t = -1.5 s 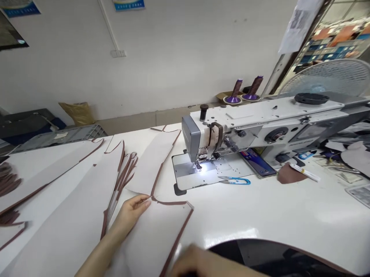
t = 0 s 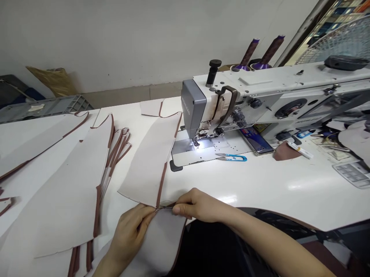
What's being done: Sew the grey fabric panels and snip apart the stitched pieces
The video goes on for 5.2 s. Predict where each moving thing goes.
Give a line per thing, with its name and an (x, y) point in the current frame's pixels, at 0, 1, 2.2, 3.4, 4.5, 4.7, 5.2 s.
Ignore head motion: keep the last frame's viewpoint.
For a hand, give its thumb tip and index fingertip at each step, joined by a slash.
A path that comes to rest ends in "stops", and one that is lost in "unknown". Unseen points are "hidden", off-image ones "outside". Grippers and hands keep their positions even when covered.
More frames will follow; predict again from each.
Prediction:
blue-handled thread snips: (168, 206) (164, 209) (162, 188) (163, 196) (163, 198) (165, 188) (161, 202)
grey and brown fabric panel: (157, 242) (160, 243) (35, 213) stops
grey and brown fabric panel: (150, 160) (150, 160) (145, 185) (140, 250) (145, 246) (147, 245) (149, 246)
left hand: (152, 214)/(158, 212) (154, 214)/(160, 210) (137, 151)/(135, 149) (144, 211)/(150, 191) (150, 212)/(154, 192) (150, 213)/(155, 192) (152, 212)/(157, 193)
right hand: (173, 210)/(179, 220) (169, 214)/(173, 220) (160, 191)/(168, 197) (167, 204)/(164, 190) (169, 203)/(164, 189) (172, 195)/(168, 184) (170, 208)/(165, 194)

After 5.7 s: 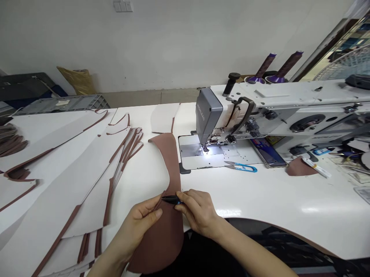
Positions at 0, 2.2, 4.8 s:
blue-handled thread snips: (172, 200) (168, 208) (172, 227)
grey and brown fabric panel: (161, 240) (82, 177) hidden
grey and brown fabric panel: (169, 156) hidden (47, 197)
grey and brown fabric panel: (163, 119) (163, 119) (156, 201)
right hand: (179, 205)/(176, 195) (171, 205)/(173, 217) (170, 208)/(166, 213)

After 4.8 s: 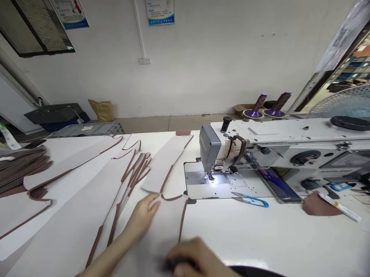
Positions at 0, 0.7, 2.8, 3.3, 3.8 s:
blue-handled thread snips: (176, 264) (168, 228) hidden (166, 233) (169, 237)
grey and brown fabric panel: (161, 231) (161, 271) (76, 221) stops
grey and brown fabric panel: (166, 163) (166, 163) (163, 226) (158, 273) outside
left hand: (161, 200)/(163, 197) (156, 236)/(162, 231) (172, 190)/(170, 187) (157, 236)/(158, 243) (157, 242)/(158, 244)
right hand: (174, 239)/(170, 246) (172, 223)/(173, 240) unknown

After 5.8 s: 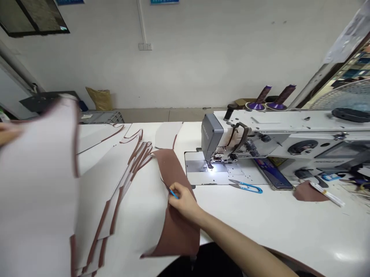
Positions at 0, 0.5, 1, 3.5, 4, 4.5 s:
blue-handled thread snips: (171, 190) (178, 239) hidden (177, 184) (175, 208) (172, 257)
grey and brown fabric panel: (176, 208) (166, 205) (152, 232) hidden (88, 203) (88, 203)
grey and brown fabric panel: (168, 135) (168, 135) (168, 135) (164, 180) (154, 201) (155, 216)
right hand: (170, 198)/(172, 197) (160, 260)/(163, 248) unknown

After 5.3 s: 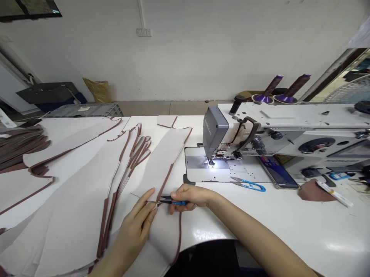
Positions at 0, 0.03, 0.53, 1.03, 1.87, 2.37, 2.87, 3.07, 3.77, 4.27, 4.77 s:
blue-handled thread snips: (172, 202) (172, 202) (173, 206) (166, 206) (176, 170) (175, 174) (175, 174) (175, 173) (176, 187) (177, 199) (173, 218)
grey and brown fabric panel: (159, 242) (159, 243) (164, 246) (159, 249) hidden hidden (100, 182) (88, 193) stops
grey and brown fabric panel: (163, 162) (163, 162) (163, 162) (163, 162) (163, 170) (163, 169) (161, 167) (159, 169) (156, 211) (169, 251) (165, 261)
right hand: (171, 194)/(171, 214) (171, 194)/(171, 214) (171, 199)/(171, 217) (170, 206)/(170, 218) (171, 176)/(174, 177) (172, 177)/(172, 178) (172, 176)/(173, 179) (170, 180)/(172, 184) unknown

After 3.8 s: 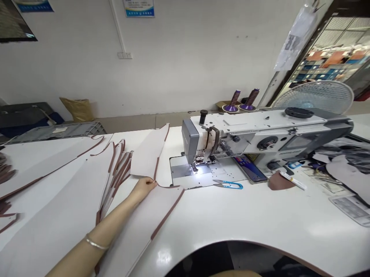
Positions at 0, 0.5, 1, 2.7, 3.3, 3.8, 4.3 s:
blue-handled thread snips: (163, 198) (164, 211) (160, 231) (160, 196) (164, 207) (169, 222) (161, 224)
grey and brown fabric panel: (142, 227) (155, 264) (149, 274) hidden (53, 229) stops
grey and brown fabric panel: (149, 152) (149, 152) (149, 152) (148, 195) (137, 219) (146, 255) (151, 268)
left hand: (160, 181)/(155, 187) (144, 231)/(149, 230) (143, 244)/(150, 239) unknown

